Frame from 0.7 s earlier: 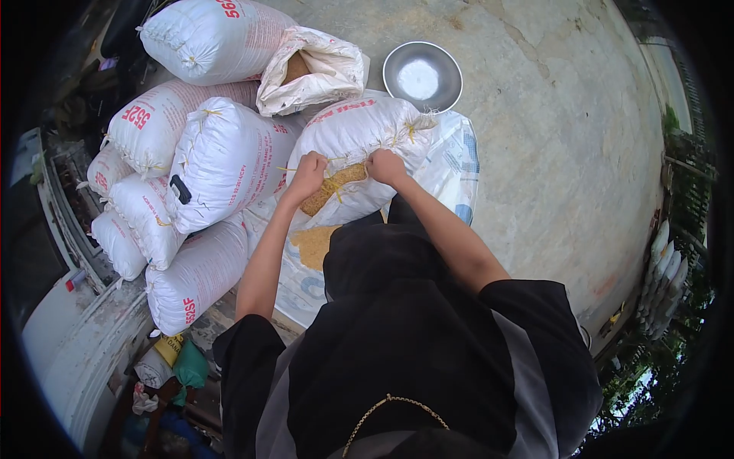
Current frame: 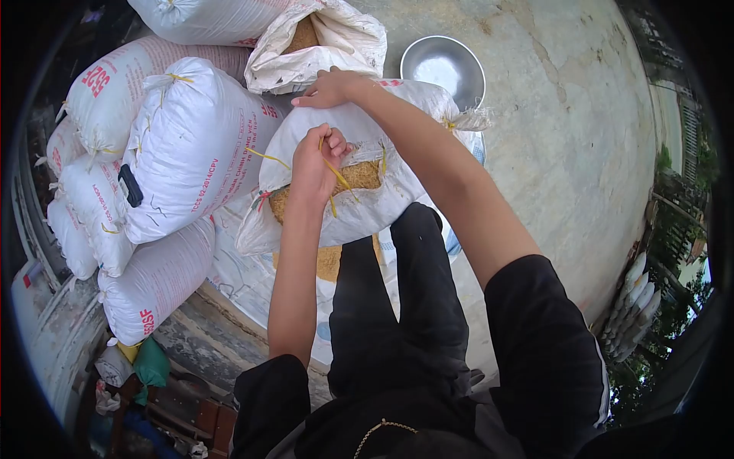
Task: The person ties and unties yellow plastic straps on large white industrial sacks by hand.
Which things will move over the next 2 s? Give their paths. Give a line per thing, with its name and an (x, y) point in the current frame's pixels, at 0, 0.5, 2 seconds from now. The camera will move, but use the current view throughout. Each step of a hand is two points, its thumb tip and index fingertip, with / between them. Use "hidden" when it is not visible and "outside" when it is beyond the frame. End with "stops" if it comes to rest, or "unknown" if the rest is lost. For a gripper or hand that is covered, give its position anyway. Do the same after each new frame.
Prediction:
white woven grain sack with red print and yellow stitching: (358, 155) (347, 161) (342, 146)
yellow plastic strap: (336, 173) (308, 184) (315, 164)
left hand: (325, 125)/(323, 137) (291, 142)/(287, 156) (368, 203)/(367, 202)
right hand: (294, 106)/(302, 98) (297, 124)/(303, 107) (363, 171)/(354, 187)

